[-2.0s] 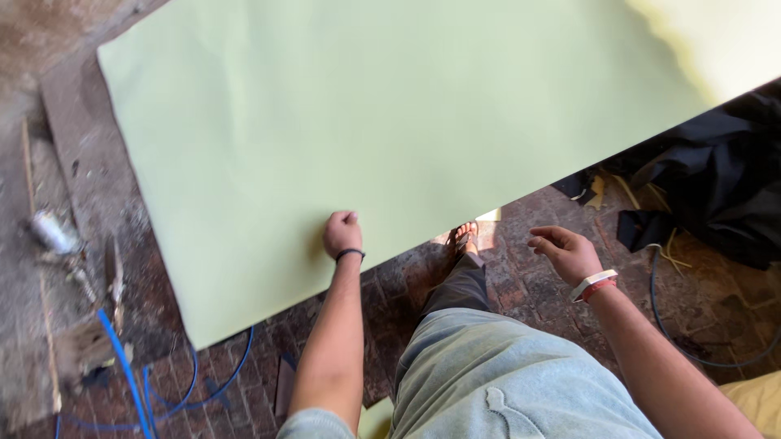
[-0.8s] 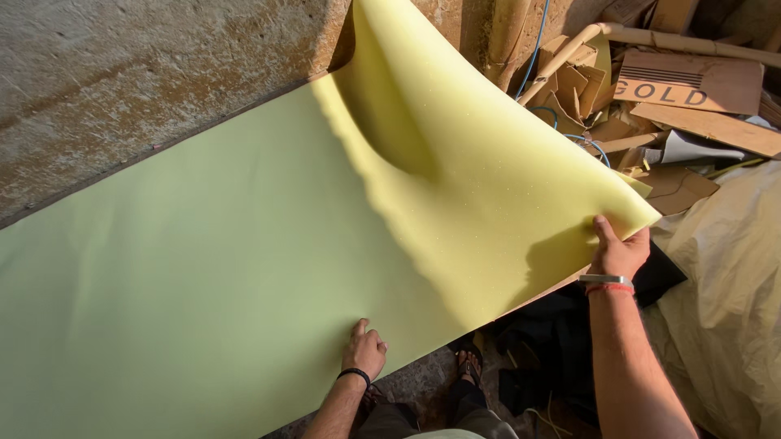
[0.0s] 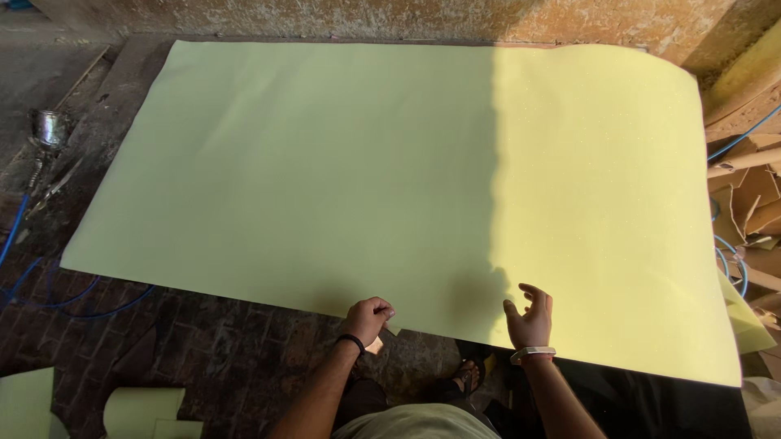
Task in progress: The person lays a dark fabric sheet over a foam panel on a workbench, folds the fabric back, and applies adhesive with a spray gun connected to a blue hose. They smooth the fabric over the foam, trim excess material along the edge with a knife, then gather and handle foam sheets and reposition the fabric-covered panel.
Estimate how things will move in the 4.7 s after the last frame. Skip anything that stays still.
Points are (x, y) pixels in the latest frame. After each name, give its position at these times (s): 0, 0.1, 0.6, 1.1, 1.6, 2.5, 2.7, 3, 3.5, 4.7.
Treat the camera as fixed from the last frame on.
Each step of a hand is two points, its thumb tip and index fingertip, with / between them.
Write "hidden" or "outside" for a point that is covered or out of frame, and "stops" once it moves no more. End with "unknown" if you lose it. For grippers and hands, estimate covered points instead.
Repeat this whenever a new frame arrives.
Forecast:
left hand: (392, 308)/(391, 311) (372, 308)/(373, 310) (229, 360)/(233, 358) outside outside outside outside outside outside outside
right hand: (506, 302)/(521, 286) (457, 296)/(464, 279) (283, 310)/(281, 300) (173, 375)/(170, 372) (88, 424)/(85, 425) outside outside outside outside outside

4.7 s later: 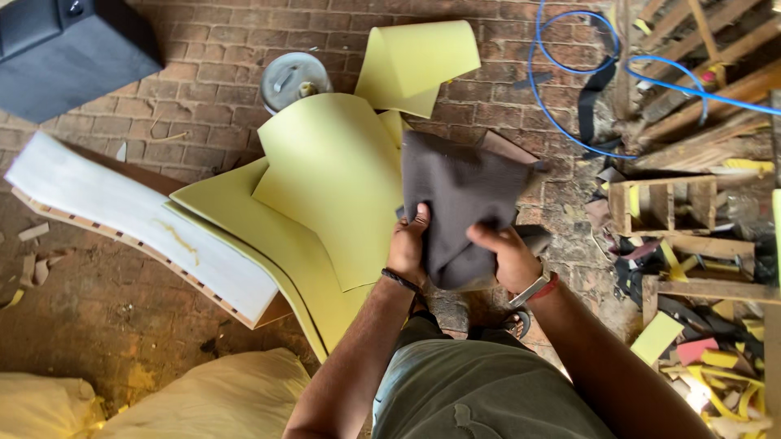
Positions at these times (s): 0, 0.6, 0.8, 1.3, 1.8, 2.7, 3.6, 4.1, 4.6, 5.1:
dark grey-blue fabric sheet: (464, 205) (468, 243) (461, 233) (452, 224) (474, 201) (501, 209) outside outside outside hidden
dark fabric offcut: hidden hidden hidden hidden (267, 249) (179, 283) (299, 268) hidden hidden hidden
left hand: (423, 204)/(437, 206) (418, 215)/(424, 219) (422, 224)/(433, 223) (389, 213)/(403, 218) (117, 254)/(148, 222) (316, 232)/(307, 217) (527, 267)/(520, 254) outside unknown
right hand: (472, 227)/(460, 222) (646, 217)/(632, 224) (587, 218)/(571, 217) (526, 195)/(512, 203) (635, 144)/(614, 147) (529, 187)/(526, 184) outside unknown

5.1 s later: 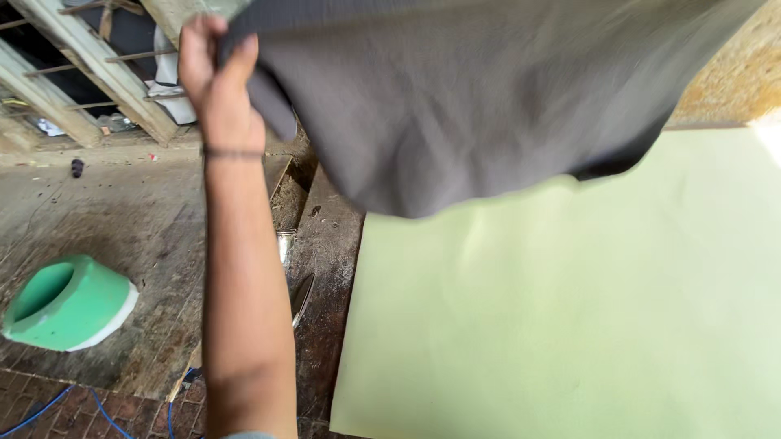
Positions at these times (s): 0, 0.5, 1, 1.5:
dark grey-blue fabric sheet: (476, 98) (504, 243) (494, 299) (502, 294)
left hand: (258, 50)/(230, 29) (378, 378)/(385, 365) (366, 415)/(344, 411) (371, 336)/(370, 349)
right hand: (748, 76)/(746, 69) (726, 351)/(721, 344) (668, 391)/(664, 387) (644, 365)/(646, 356)

